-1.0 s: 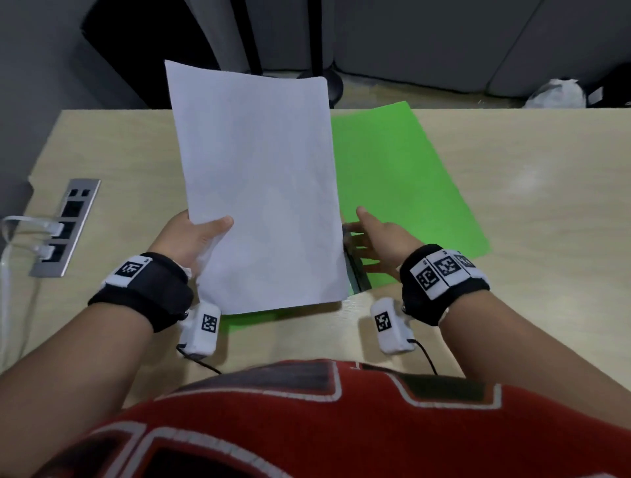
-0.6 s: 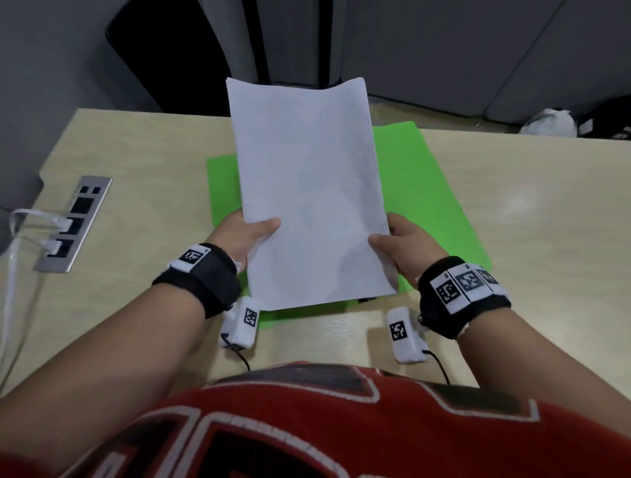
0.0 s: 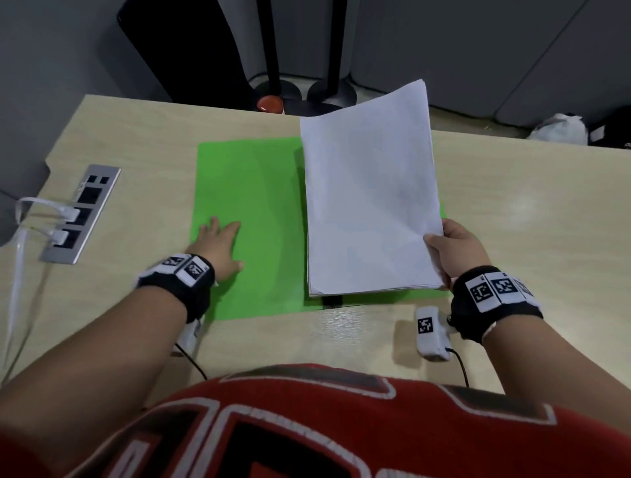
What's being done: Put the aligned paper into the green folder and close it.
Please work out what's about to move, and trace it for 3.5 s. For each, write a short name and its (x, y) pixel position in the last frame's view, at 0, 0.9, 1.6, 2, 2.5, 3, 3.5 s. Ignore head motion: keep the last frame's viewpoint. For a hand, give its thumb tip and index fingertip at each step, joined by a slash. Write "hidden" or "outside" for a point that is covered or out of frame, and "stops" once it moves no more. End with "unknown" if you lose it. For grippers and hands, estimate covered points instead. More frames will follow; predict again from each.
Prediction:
stack of white paper: (372, 199) (338, 205) (324, 207) (332, 224) hidden hidden hidden
green folder: (286, 225) (287, 216) (268, 204) (259, 214) (347, 224) (337, 215) (235, 196)
left hand: (242, 268)/(236, 221) (204, 234)/(155, 231) (141, 162)/(122, 148) (272, 132)/(245, 105) (340, 255)/(327, 233) (290, 251)/(285, 217) (247, 249)/(237, 208)
right hand: (431, 239)/(423, 225) (408, 242)/(402, 230) (392, 246)/(391, 238) (400, 236)/(404, 239) (440, 244)/(434, 260) (364, 263)/(400, 221) (265, 261)/(288, 212)

